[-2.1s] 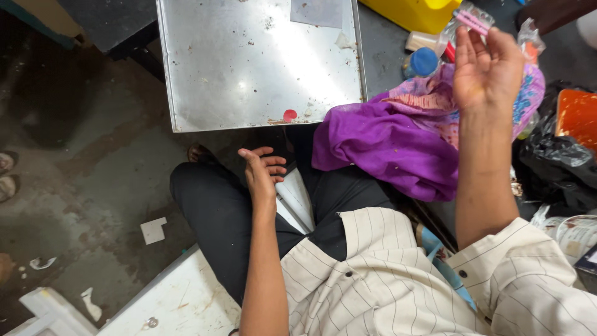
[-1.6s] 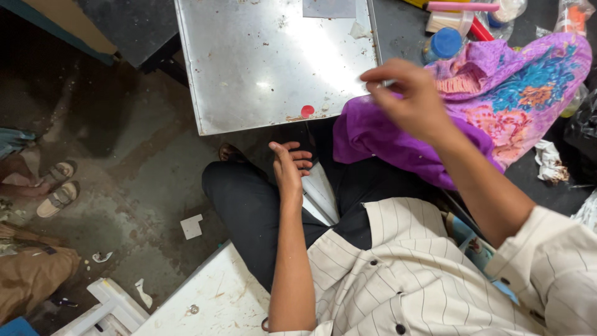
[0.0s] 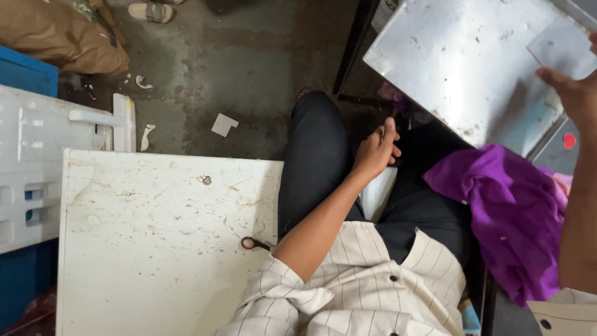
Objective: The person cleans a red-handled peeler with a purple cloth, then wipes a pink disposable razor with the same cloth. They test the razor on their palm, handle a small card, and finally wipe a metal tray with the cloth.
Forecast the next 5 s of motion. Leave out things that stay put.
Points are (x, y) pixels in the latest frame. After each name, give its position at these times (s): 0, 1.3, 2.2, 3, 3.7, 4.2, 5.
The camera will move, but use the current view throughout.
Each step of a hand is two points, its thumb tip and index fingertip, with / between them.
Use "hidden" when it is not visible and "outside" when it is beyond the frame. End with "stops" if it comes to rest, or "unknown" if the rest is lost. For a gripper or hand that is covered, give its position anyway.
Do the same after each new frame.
lion picture card: (562, 50) (513, 93) (420, 121) (421, 121) (418, 122) (417, 120) (414, 117)
left hand: (390, 119)/(397, 139) (379, 116)/(386, 136) (384, 113)/(384, 103) (386, 126)/(388, 115) (383, 124)/(390, 116) (382, 118)/(387, 109) (384, 110)/(379, 91)
right hand: (542, 72)/(587, 40) (557, 114)/(559, 116) (465, 132)/(462, 130) (466, 132)/(464, 128) (465, 133)/(460, 129) (466, 132)/(461, 127) (470, 132)/(455, 136)

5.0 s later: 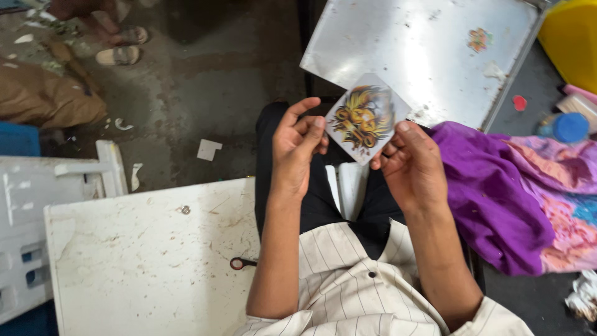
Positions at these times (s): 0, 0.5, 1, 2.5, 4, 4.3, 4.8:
lion picture card: (367, 119) (362, 120) (553, 105) (546, 102) hidden outside outside
small colorful sticker: (479, 39) (479, 39) (479, 39) (479, 44) hidden outside outside
left hand: (323, 120)/(319, 103) (316, 121)/(311, 104) (336, 121)/(329, 110) (354, 111)/(336, 98) (341, 119)/(342, 114) (346, 125)/(347, 119) (342, 129)/(342, 125)
right hand: (405, 126)/(394, 132) (408, 119)/(396, 126) outside/(589, 133) (473, 51)/(492, 19) unknown

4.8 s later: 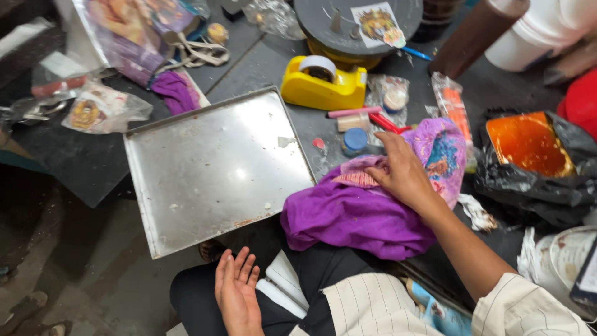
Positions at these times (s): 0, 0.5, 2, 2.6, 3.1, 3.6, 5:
metal tray: (219, 171) (219, 171) (219, 171) (219, 171) (219, 171) (219, 171) (213, 189)
purple floral cloth: (373, 196) (394, 195) (369, 210) (406, 202) (399, 202) (390, 198) (421, 163)
small metal piping nozzle: hidden hidden hidden (468, 68) (373, 28) (359, 29) hidden
left hand: (228, 259)/(230, 250) (221, 258)/(223, 248) (330, 211)/(318, 195) (373, 190)/(354, 179) (372, 191)/(350, 180) (372, 187)/(351, 176) (231, 234)/(201, 230)
right hand: (368, 170)/(375, 136) (407, 179)/(402, 165) (418, 172)/(423, 167) (453, 74)/(470, 68) (372, 27)/(375, 16) (403, 47)/(408, 39) (437, 152)/(440, 149)

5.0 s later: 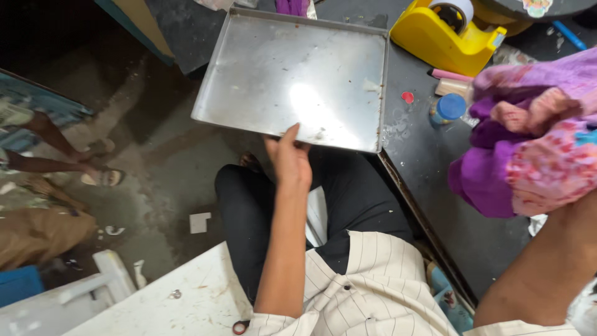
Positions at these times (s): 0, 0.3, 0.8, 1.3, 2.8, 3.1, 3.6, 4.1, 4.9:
metal tray: (297, 80) (229, 126) (111, 202) (142, 205) (178, 106) (164, 168) (174, 171) (157, 153) (193, 153)
purple floral cloth: (532, 135) (503, 166) (457, 152) (452, 135) (234, 176) (239, 183) (256, 171) (280, 146) (244, 134)
left hand: (295, 129)/(270, 115) (204, 188)/(182, 166) (77, 251)/(54, 239) (95, 210)/(84, 202) (165, 198)/(132, 185) (158, 199)/(137, 188) (159, 194)/(142, 180) (147, 199)/(133, 185) (149, 189)/(133, 181)
right hand: (546, 145)/(552, 143) (500, 122)/(502, 118) (440, 100)/(439, 96) (442, 93)/(438, 91) (211, 135)/(205, 135) (225, 146)/(218, 153) (253, 125)/(239, 142) (292, 97)/(280, 90) (222, 114)/(210, 78)

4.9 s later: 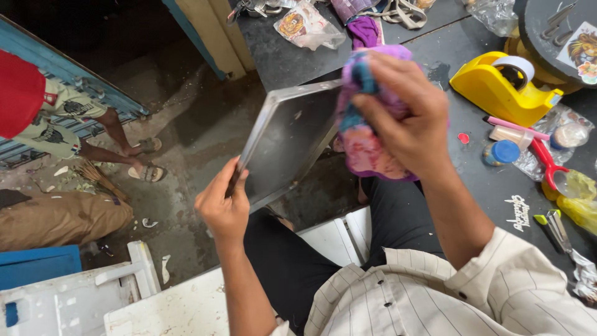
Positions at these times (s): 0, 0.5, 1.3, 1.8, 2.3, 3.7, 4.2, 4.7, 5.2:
metal tray: (294, 140) (276, 152) (304, 148) (283, 95) (278, 64) (314, 83) (319, 111) (323, 123) (235, 117)
purple floral cloth: (378, 117) (346, 100) (364, 104) (317, 92) (325, 72) (364, 38) (368, 48) (390, 72) (359, 150)
left hand: (245, 167)/(236, 157) (279, 137)/(264, 127) (280, 187)/(252, 173) (279, 133)/(261, 112) (258, 107)/(253, 82) (294, 165)/(278, 143) (292, 131)/(280, 136) (293, 147)/(279, 146) (199, 148)/(212, 163)
right hand: (359, 99)/(366, 66) (295, 113)/(286, 98) (357, 45)/(356, 37) (315, 27)/(316, 30) (325, 1)/(331, 11) outside (361, 16)/outside (381, 11)/(383, 5) (334, 117)/(335, 116)

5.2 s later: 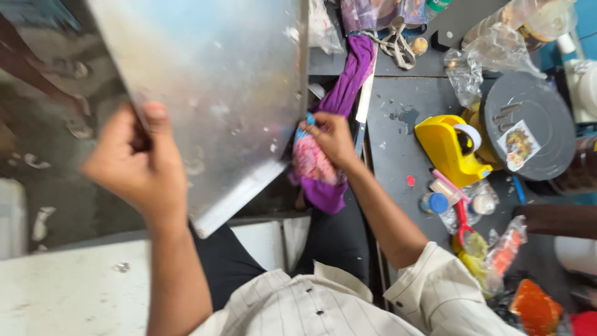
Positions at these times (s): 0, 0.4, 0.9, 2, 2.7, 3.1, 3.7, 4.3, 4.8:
metal tray: (210, 84) (105, 134) (94, 159) (264, 141) (203, 128) (201, 136) (198, 117) (200, 110) (203, 117)
purple floral cloth: (317, 166) (299, 165) (279, 194) (321, 221) (326, 165) (316, 133) (280, 97) (265, 83) (249, 60)
left hand: (154, 103)/(162, 128) outside/(44, 201) (45, 191)/(78, 205) (290, 224)/(295, 186) (122, 155)/(133, 143) (130, 157)/(149, 153) (145, 140)/(147, 125) (160, 133)/(165, 124) (181, 134)/(193, 130)
right hand: (303, 127)/(303, 126) (324, 116)/(302, 118) (294, 148)/(271, 158) (378, 159)/(357, 146) (339, 118)/(336, 128) (336, 87)/(330, 93) (254, 93)/(263, 62) (226, 80)/(238, 51) (204, 61)/(216, 35)

